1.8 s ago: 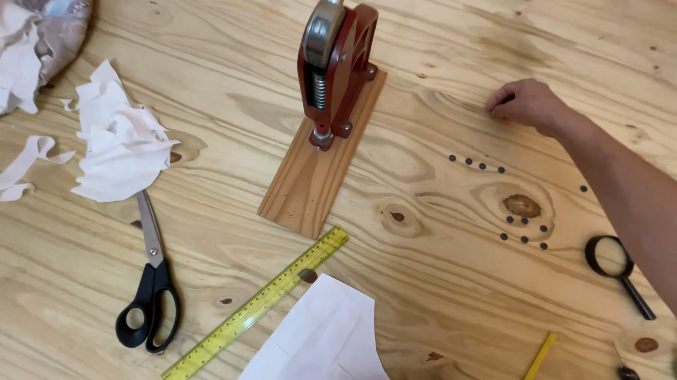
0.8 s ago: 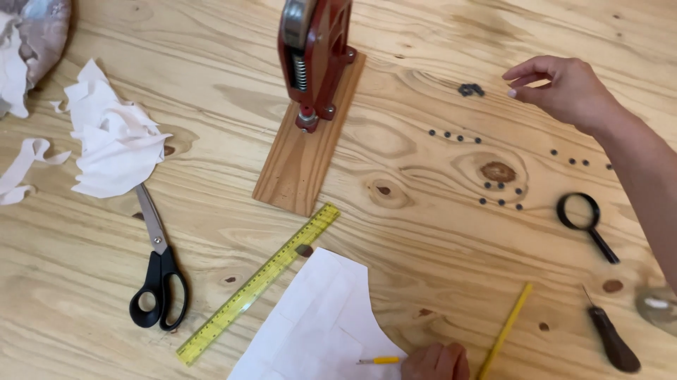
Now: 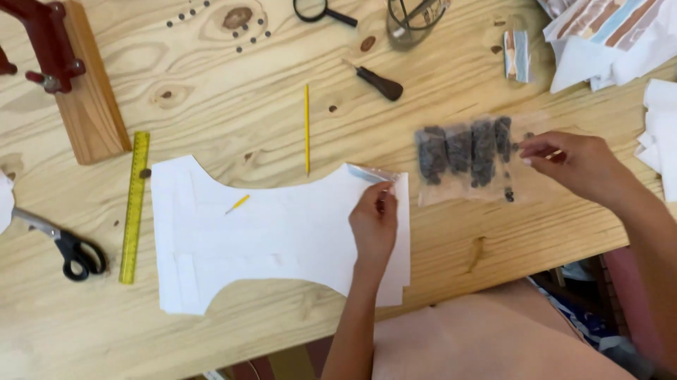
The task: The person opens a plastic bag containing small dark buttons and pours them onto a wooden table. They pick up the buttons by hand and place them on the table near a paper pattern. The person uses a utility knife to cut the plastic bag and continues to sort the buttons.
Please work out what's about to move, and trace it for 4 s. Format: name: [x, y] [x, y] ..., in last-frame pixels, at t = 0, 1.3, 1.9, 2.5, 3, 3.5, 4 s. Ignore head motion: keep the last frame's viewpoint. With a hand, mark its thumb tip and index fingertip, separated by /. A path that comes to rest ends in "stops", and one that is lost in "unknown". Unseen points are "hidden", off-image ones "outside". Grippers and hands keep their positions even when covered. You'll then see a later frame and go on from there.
clear plastic bag of dark buttons: [471, 156] [469, 154] [475, 166] [480, 168] [480, 169] [483, 170] [474, 159]
left hand: [389, 193]/[391, 185] [501, 197]/[503, 201] [491, 215]/[487, 225] [482, 216]/[480, 224] [484, 216]/[483, 224] [571, 197]/[513, 186] [496, 182]/[492, 189]
right hand: [530, 162]/[521, 149] [521, 186]/[522, 184] [542, 170]/[549, 163] [556, 162]/[564, 166] [570, 173]/[566, 162] [559, 164]/[530, 167] [541, 167]/[528, 155]

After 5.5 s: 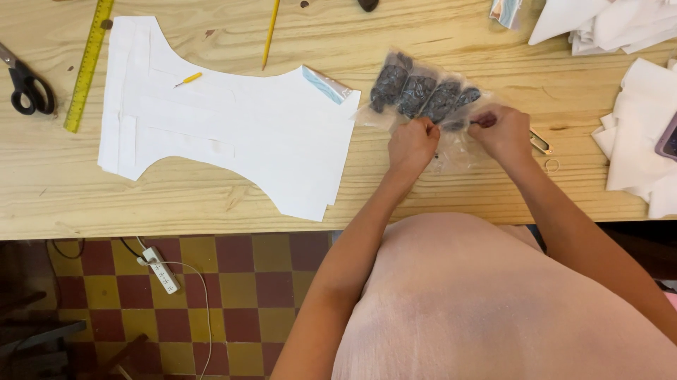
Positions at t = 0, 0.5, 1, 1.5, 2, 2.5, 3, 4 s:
few small dark buttons: hidden [525, 122] [528, 147] [452, 157] [391, 165] [404, 180] [431, 156] hidden
left hand: [435, 131]/[434, 137] [438, 125]/[437, 135] [444, 128]/[443, 136] [454, 128]/[477, 143] [398, 141]/[416, 142] [417, 165]/[428, 164] [413, 146]/[426, 152] [391, 157]/[377, 143]
right hand: [470, 128]/[474, 119] [547, 141]/[543, 136] [518, 106]/[521, 129] [467, 131]/[468, 150] [429, 146]/[416, 139] [443, 158]/[433, 152] [442, 154]/[436, 150] [447, 164]/[440, 157]

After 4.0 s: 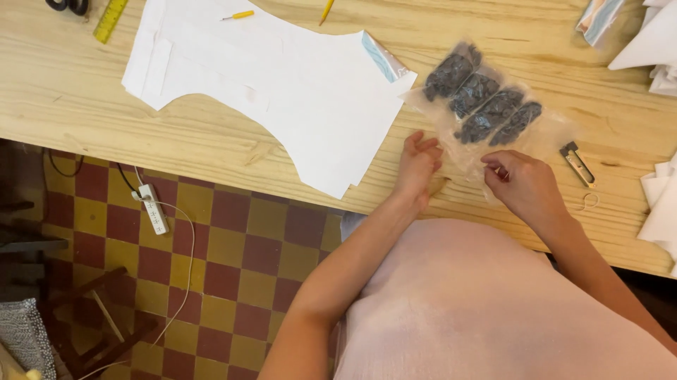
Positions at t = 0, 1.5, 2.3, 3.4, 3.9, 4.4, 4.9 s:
clear plastic bag of dark buttons: [489, 111] [485, 106] [485, 95] [486, 99] [489, 101] [488, 113] [487, 115]
left hand: [437, 151]/[423, 133] [411, 113]/[416, 111] [424, 124]/[409, 118] [421, 149]/[423, 147] [440, 137]/[442, 132] [447, 133]/[444, 139] [422, 133]/[432, 131]
right hand: [491, 173]/[485, 164] [468, 162]/[469, 158] [459, 117]/[487, 75] [451, 138]/[454, 116] [450, 135]/[449, 129] [604, 144]/[613, 132] [601, 168]/[595, 158]

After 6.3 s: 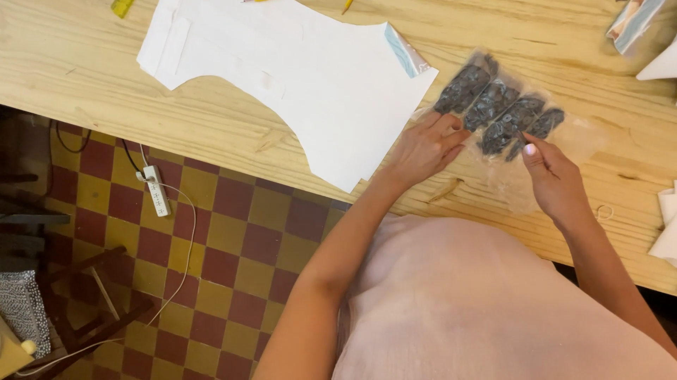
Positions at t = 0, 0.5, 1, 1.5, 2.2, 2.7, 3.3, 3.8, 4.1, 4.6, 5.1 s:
small thread snips: hidden [525, 168] [507, 173] [505, 172] [499, 171] [497, 170] [523, 169] [612, 178] [608, 173] [607, 182] [607, 182]
left hand: [464, 142]/[467, 134] [481, 160]/[479, 162] [483, 150]/[485, 154] [475, 156]/[485, 147] [468, 153]/[485, 136] [469, 154]/[486, 134] [479, 163]/[486, 144] [468, 160]/[467, 164] [457, 159]/[457, 160] [446, 151]/[450, 148] [460, 180]/[468, 171]
right hand: [528, 144]/[524, 134] [517, 174]/[523, 154] [502, 183]/[506, 165] [499, 177]/[500, 163] [492, 178]/[494, 160] [491, 177]/[493, 161] [502, 167]/[512, 152] [603, 173]/[635, 164] [607, 173]/[632, 159] [477, 171]/[484, 158] [485, 167]/[489, 165]

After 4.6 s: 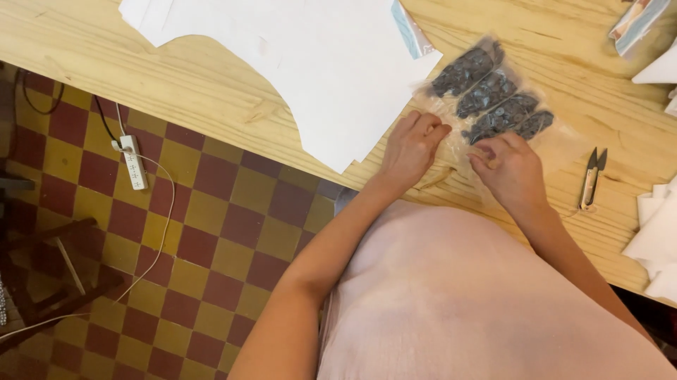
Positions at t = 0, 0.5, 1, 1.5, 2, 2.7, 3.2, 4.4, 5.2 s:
left hand: [443, 134]/[447, 131] [454, 165]/[461, 157] [462, 165]/[476, 152] [469, 167]/[493, 130] [486, 161]/[499, 120] [483, 174]/[493, 131] [465, 178]/[479, 148] [481, 154]/[481, 152] [477, 131]/[481, 138]
right hand: [470, 158]/[479, 145] [478, 155]/[482, 154] [484, 154]/[492, 155] [483, 152]/[490, 149] [517, 107]/[530, 81] stops

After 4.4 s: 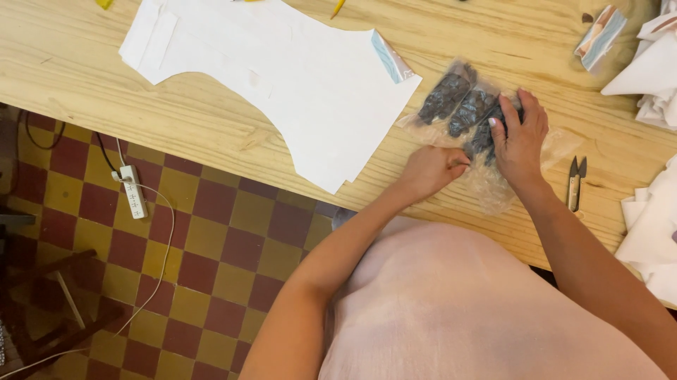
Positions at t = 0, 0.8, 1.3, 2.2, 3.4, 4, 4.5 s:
clear plastic bag of dark buttons: [479, 120] [480, 119] [479, 119] [481, 121] [461, 112] [461, 112] hidden
few small dark buttons: hidden [451, 157] hidden hidden [491, 117] hidden hidden
left hand: [464, 165]/[465, 163] [456, 144]/[461, 150] [460, 170]/[467, 164] [466, 162]/[460, 157] [478, 94]/[475, 99] outside outside
right hand: [491, 118]/[501, 96] [493, 116]/[503, 92] [495, 116]/[504, 93] [494, 117]/[505, 94] [493, 102]/[481, 88] outside outside

